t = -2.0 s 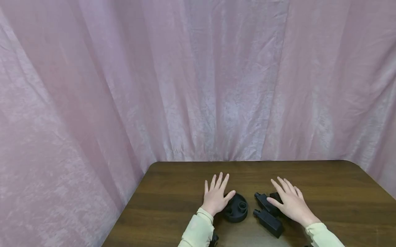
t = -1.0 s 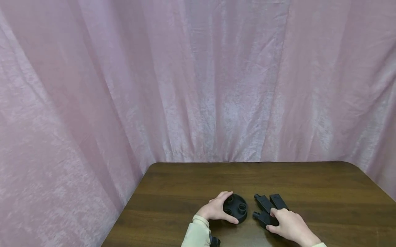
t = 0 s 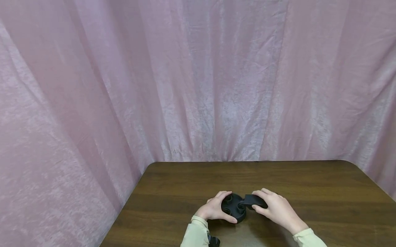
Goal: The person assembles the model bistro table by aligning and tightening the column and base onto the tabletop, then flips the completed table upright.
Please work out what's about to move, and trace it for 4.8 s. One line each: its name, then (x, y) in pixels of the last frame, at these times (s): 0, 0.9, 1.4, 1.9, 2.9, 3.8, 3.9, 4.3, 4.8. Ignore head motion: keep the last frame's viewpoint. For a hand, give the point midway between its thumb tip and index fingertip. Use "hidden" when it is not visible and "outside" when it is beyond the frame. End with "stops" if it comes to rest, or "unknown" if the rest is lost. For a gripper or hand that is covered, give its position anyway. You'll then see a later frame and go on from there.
black square threaded leg: (254, 202) (246, 199) (244, 198) stops
right hand: (249, 200) (242, 195) (243, 193) (239, 195) (235, 190) (236, 187) (237, 188) (235, 187) (238, 188)

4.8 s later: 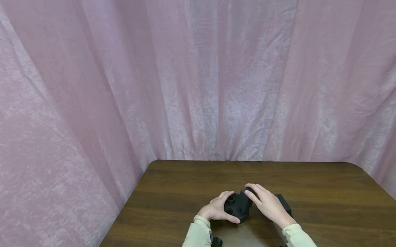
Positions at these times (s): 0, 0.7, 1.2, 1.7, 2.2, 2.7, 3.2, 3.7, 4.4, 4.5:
right hand: (242, 188) (245, 193) (246, 196) (237, 198) (235, 197) (240, 190) (241, 193) (245, 196) stops

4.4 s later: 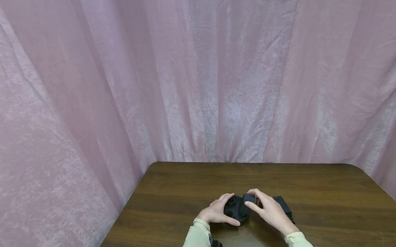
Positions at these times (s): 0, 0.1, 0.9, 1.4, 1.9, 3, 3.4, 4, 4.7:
black square threaded leg: (247, 204) (247, 204) (247, 204) (247, 204) (247, 204) (249, 209) (250, 203) (252, 193) (252, 194)
black square threaded leg: hidden hidden (268, 206) (269, 202) (269, 191) (252, 197) (247, 204) (246, 210) (245, 211)
right hand: (243, 197) (245, 196) (260, 204) (262, 197) (264, 186) (248, 195) (242, 202) (243, 206) (246, 208)

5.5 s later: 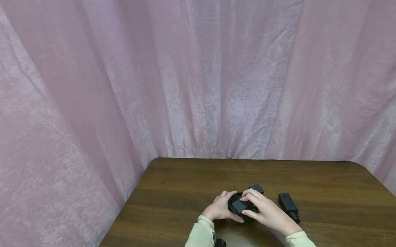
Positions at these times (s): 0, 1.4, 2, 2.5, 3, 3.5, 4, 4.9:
right hand: (239, 206) (233, 200) (239, 196) (246, 199) (245, 198) (247, 201) (250, 205) (242, 207)

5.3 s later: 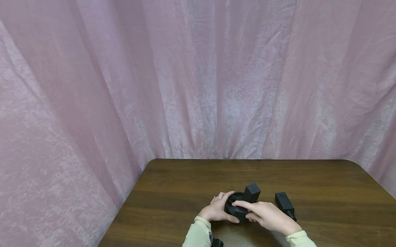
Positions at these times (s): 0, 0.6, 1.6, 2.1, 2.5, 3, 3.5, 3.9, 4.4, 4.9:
round black tabletop with sockets: (239, 208) (240, 208) (246, 214) (246, 214) (247, 210) (251, 212) stops
black square threaded leg: (251, 193) (250, 194) (252, 197) (252, 197) (247, 192) (247, 192) (246, 190) (246, 190) (242, 190) (242, 190)
black square threaded leg: (241, 209) (242, 209) (254, 219) (255, 217) (259, 209) (264, 209) (263, 211) hidden hidden hidden
black square threaded leg: (285, 204) (285, 204) (280, 203) (279, 204) (276, 194) (268, 181) (253, 196) (249, 204) stops
left hand: (235, 204) (235, 204) (236, 210) stops
right hand: (238, 210) (254, 201) (271, 201) (270, 194) (270, 185) (268, 179) (251, 192) (246, 202) stops

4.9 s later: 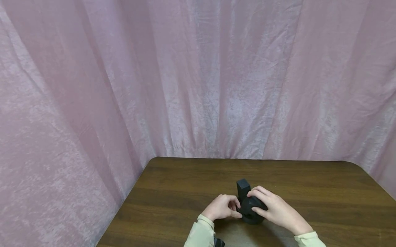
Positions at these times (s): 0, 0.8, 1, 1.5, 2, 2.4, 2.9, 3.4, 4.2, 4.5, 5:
black square threaded leg: (254, 205) (251, 209) (250, 210) (248, 210) (246, 208) (245, 206) (248, 204) (248, 204) (250, 209) (247, 209) (245, 210)
right hand: (248, 202) (250, 204) (250, 203) (244, 207) (242, 204) (239, 201) (246, 198) (245, 198) (251, 205) (247, 203) (242, 206)

